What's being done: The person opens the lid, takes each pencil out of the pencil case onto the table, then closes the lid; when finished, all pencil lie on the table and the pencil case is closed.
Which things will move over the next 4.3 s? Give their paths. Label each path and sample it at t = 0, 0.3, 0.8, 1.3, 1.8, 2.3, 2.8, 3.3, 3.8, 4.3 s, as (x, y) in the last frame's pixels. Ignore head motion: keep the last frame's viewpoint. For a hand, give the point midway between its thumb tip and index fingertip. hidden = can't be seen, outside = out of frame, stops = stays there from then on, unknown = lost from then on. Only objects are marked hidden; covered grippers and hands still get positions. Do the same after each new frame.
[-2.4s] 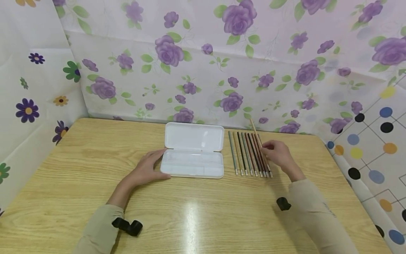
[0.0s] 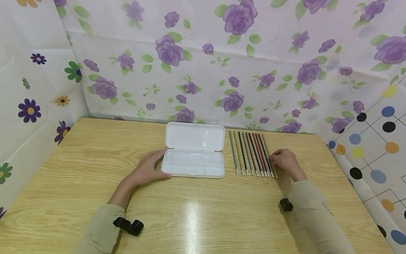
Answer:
white plastic pencil case: (194, 150) (194, 150) (194, 150) (194, 149) (194, 150) (193, 156) (192, 161) stops
right hand: (267, 156) (263, 146) (229, 127) (219, 129) (219, 130) (213, 144) (205, 157) (204, 168) (203, 172) (204, 173)

